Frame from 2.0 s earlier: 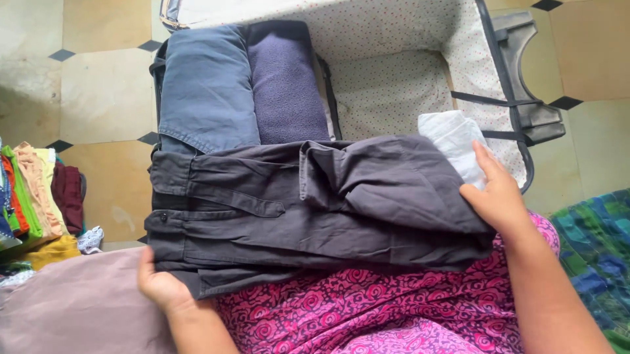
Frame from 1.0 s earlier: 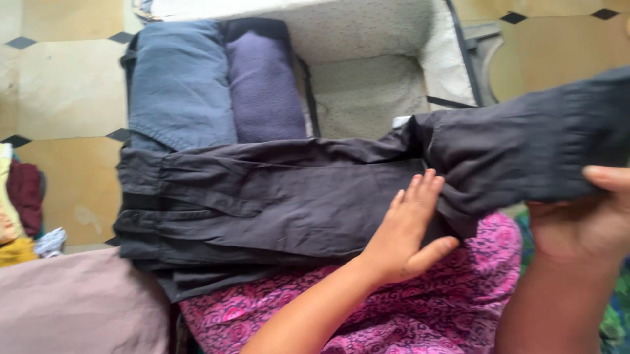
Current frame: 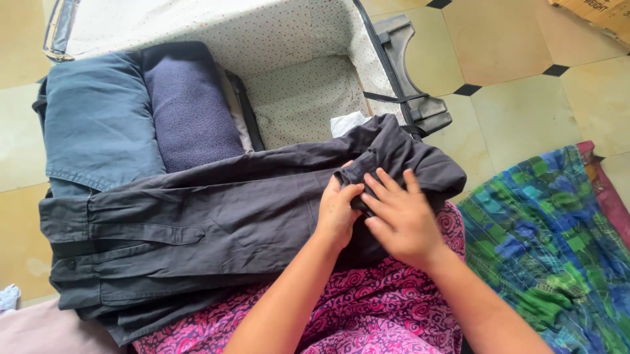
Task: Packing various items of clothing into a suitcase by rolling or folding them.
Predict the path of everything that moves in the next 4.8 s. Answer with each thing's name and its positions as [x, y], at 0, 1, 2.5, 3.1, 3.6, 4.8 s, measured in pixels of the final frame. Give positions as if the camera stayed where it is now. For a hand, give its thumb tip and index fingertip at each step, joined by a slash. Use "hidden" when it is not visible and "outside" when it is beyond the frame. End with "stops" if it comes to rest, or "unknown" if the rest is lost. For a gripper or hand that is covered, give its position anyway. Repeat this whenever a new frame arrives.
dark grey trousers: [251, 221] [216, 242] [199, 249] [200, 256] [177, 265] [175, 250]
left hand: [358, 181]/[354, 161] [261, 173]/[279, 162] [291, 196]/[277, 171] [315, 245]/[293, 202] [235, 242]/[260, 236] [212, 163]/[203, 161]
right hand: [378, 210]/[375, 182] [319, 256]/[299, 222] [328, 233]/[351, 184] [329, 266]/[331, 212] [243, 328]/[241, 259] [257, 314]/[225, 303]

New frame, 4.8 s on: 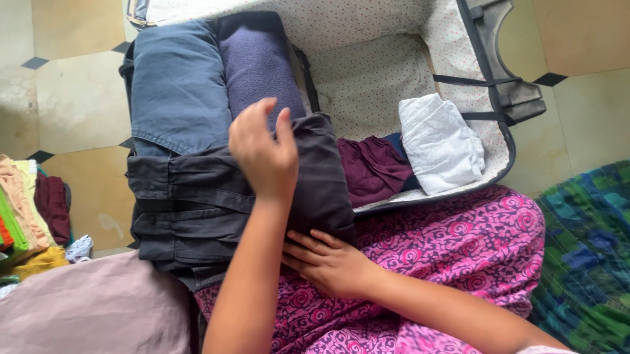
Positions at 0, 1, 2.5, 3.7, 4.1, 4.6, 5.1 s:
dark grey trousers: [241, 202] [243, 207] [222, 207] [206, 205] [196, 205] [204, 214] [207, 213]
left hand: [293, 116]/[284, 115] [251, 206]/[263, 175] [222, 281]/[226, 270] [252, 269]/[264, 239] [226, 267]/[232, 253] [197, 140]/[180, 136] [179, 130]/[171, 138]
right hand: [310, 272]/[283, 257] [274, 207]/[304, 157] [205, 110]/[219, 112] [159, 258]/[131, 208] [187, 263]/[151, 230] [269, 278]/[244, 260] [279, 252]/[266, 248]

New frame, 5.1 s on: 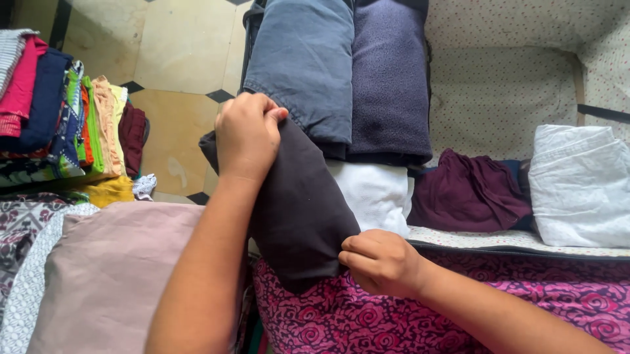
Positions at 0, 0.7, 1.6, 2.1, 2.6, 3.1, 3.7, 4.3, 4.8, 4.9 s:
dark grey trousers: [290, 202] [324, 180] [478, 75] [469, 62] [470, 77] [477, 81] [442, 79] stops
left hand: [286, 109]/[275, 114] [297, 214]/[272, 178] [459, 136]/[455, 95] [449, 153]/[447, 103] [457, 150]/[442, 121] [444, 161]/[429, 135] [481, 180]/[466, 155] [196, 257]/[146, 248] [139, 321]/[56, 339] [127, 324]/[33, 347]
right hand: [351, 265]/[342, 257] [340, 200]/[322, 160] [469, 110]/[460, 111] [454, 91]/[456, 67] [412, 97]/[411, 71] [424, 104]/[432, 75] [449, 105]/[450, 93] [362, 125]/[349, 123] [184, 282]/[160, 264] [174, 307]/[150, 277]

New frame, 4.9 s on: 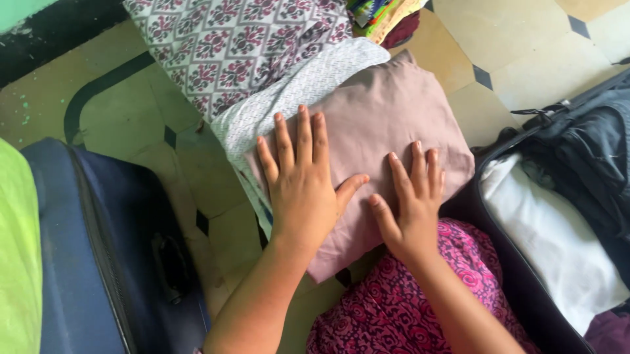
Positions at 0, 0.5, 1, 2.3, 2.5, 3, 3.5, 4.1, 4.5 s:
dusty pink garment: [359, 157] [405, 176] outside outside outside [613, 338] outside outside outside
left hand: [363, 172]/[312, 111] [398, 171]/[376, 152] outside outside outside [617, 287]/outside [597, 338]/[597, 319] outside [574, 290]/[568, 283]
right hand: [378, 195]/[396, 158] [421, 219]/[431, 201] outside/[564, 244] outside outside outside outside/[589, 344] [590, 301]/[571, 304] [626, 332]/outside

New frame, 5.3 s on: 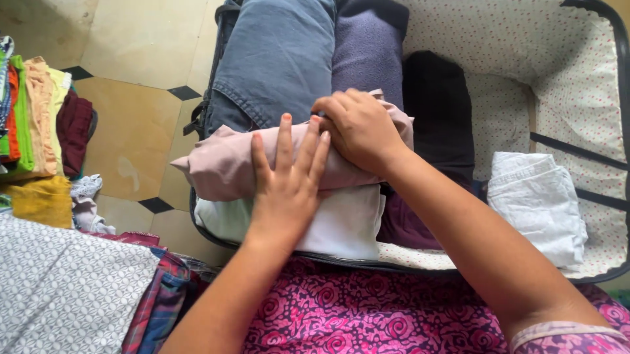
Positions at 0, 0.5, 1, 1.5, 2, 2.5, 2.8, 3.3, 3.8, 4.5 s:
dusty pink garment: [295, 152] [334, 85] [433, 83] [405, 88] [409, 93] [405, 92] [409, 83] [414, 87] [417, 86] [416, 73]
left hand: [326, 186]/[326, 132] [346, 144]/[320, 90] [433, 96]/[416, 97] [422, 137]/[417, 106] [416, 148]/[415, 121] [416, 152]/[412, 129] [414, 159]/[406, 142] [417, 158]/[410, 133] [437, 145]/[418, 103] [425, 173]/[419, 139]
right hand: [319, 128]/[319, 109] [398, 115]/[382, 121] [457, 96]/[453, 101] [414, 116]/[415, 121] [423, 55]/[422, 54] [425, 67]/[435, 52] [395, 79]/[397, 53] [404, 87]/[401, 69] [454, 105]/[476, 97] [409, 128]/[408, 101]

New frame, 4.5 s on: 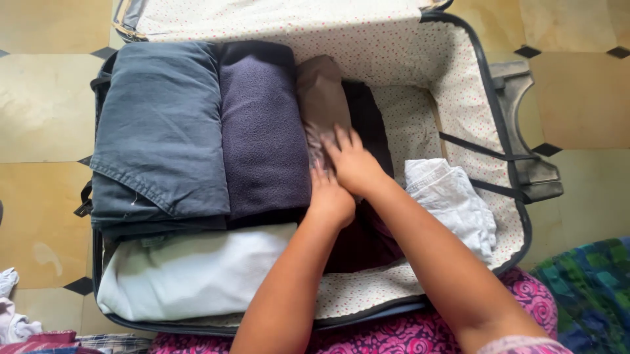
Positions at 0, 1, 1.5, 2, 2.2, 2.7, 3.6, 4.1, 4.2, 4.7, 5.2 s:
white patterned garment: outside outside outside outside outside outside outside [285, 241] [272, 241] [277, 241] [306, 236]
left hand: [358, 203]/[346, 170] [320, 215]/[319, 207] [305, 235]/[299, 220] outside outside outside outside [165, 323]/[189, 292] [182, 301]/[205, 273] [215, 287]/[220, 261] [46, 305]/[69, 284]
right hand: [331, 165]/[323, 139] [331, 220]/[323, 205] [313, 233]/[309, 220] outside outside outside outside [369, 255]/[366, 224] [362, 269]/[377, 225] [352, 227]/[337, 210] [536, 196]/[506, 169]

